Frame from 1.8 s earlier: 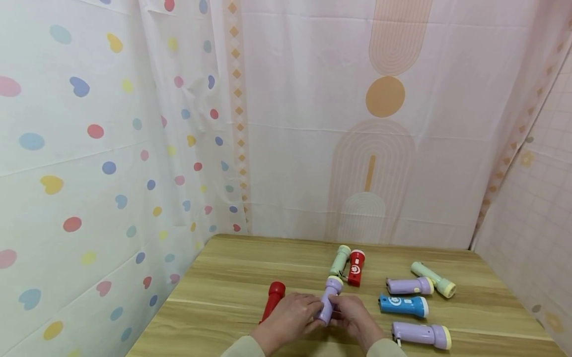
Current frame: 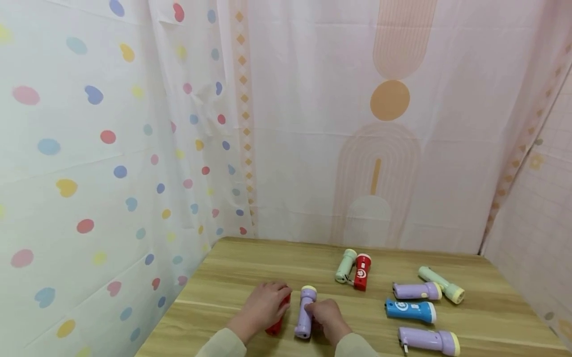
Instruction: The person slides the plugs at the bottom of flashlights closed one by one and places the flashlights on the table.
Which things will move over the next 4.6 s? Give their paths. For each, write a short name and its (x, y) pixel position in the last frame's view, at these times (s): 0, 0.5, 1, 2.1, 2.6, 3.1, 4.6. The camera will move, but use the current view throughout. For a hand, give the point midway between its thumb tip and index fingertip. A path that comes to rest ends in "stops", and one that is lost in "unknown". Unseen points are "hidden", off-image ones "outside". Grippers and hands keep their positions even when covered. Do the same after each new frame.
left hand: (278, 295) (279, 299) (286, 310) stops
right hand: (295, 306) (289, 304) (300, 301) (324, 295) (335, 298) (349, 295) (401, 308)

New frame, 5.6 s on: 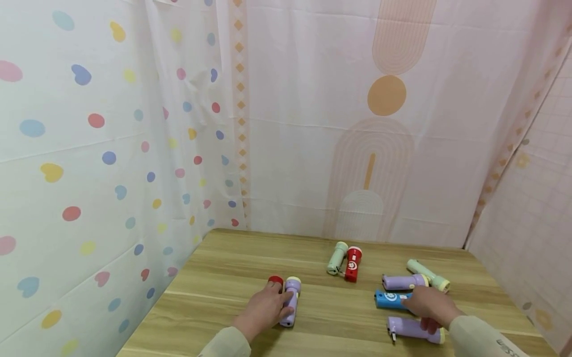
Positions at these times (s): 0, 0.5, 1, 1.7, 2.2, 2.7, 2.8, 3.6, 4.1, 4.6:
purple flashlight with yellow rim: (416, 329) (416, 329) (415, 329) (415, 330) (413, 330) (410, 332) (409, 332) (409, 333) (410, 333) (401, 322)

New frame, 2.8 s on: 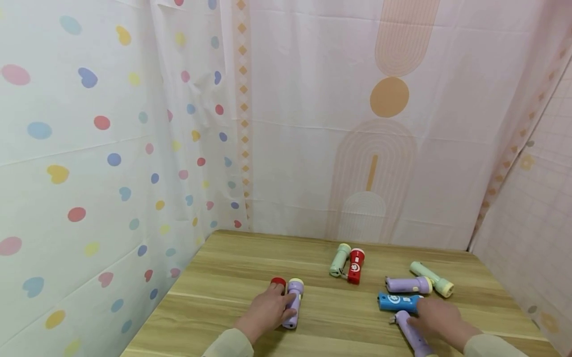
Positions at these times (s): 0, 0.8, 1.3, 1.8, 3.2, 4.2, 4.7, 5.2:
purple flashlight with yellow rim: (413, 335) (413, 335) (414, 336) (405, 325) (413, 335) (398, 326) (374, 311) (359, 297)
right hand: (398, 318) (391, 336) (391, 337) (398, 328) (396, 336) (382, 324) (360, 310) (345, 291)

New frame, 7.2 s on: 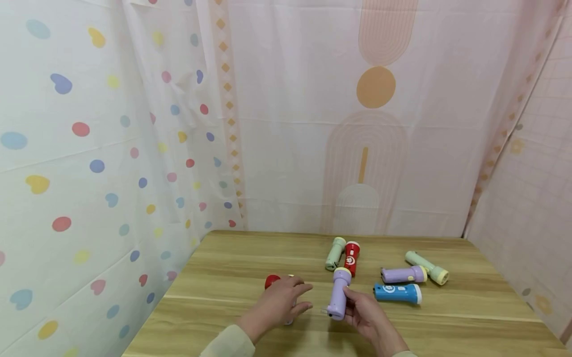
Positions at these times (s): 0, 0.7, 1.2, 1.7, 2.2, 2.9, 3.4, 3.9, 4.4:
left hand: (300, 294) (315, 308) (318, 312) (317, 315) stops
right hand: (327, 288) (322, 289) (319, 292) (319, 291) (318, 296) stops

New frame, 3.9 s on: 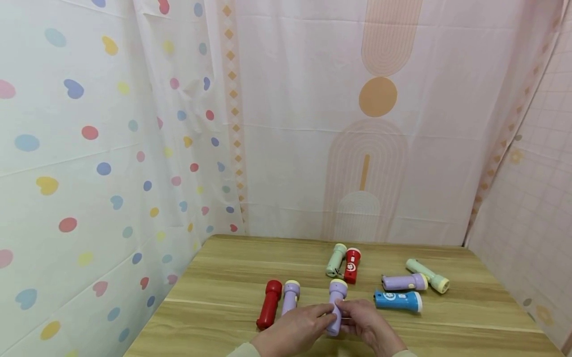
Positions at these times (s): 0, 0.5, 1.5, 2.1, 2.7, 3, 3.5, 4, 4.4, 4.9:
purple flashlight with yellow rim: (336, 307) (336, 306) (336, 306) (335, 306) (332, 302) (334, 301) (332, 303) (329, 306) (323, 306) (317, 307)
left hand: (318, 323) (318, 323) (318, 322) (318, 323) (313, 315) (302, 299) (281, 294) (276, 302) (276, 305) (276, 308)
right hand: (320, 304) (320, 303) (321, 301) (320, 302) (318, 297) (322, 297) (319, 299) (318, 301) (312, 301) (305, 301)

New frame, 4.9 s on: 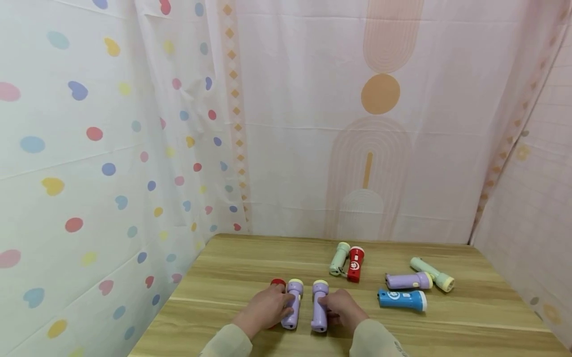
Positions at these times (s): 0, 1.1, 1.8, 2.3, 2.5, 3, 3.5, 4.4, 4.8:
right hand: (308, 300) (303, 299) (306, 300) (308, 298) (309, 297) (311, 295) (318, 293) (354, 286) (363, 288)

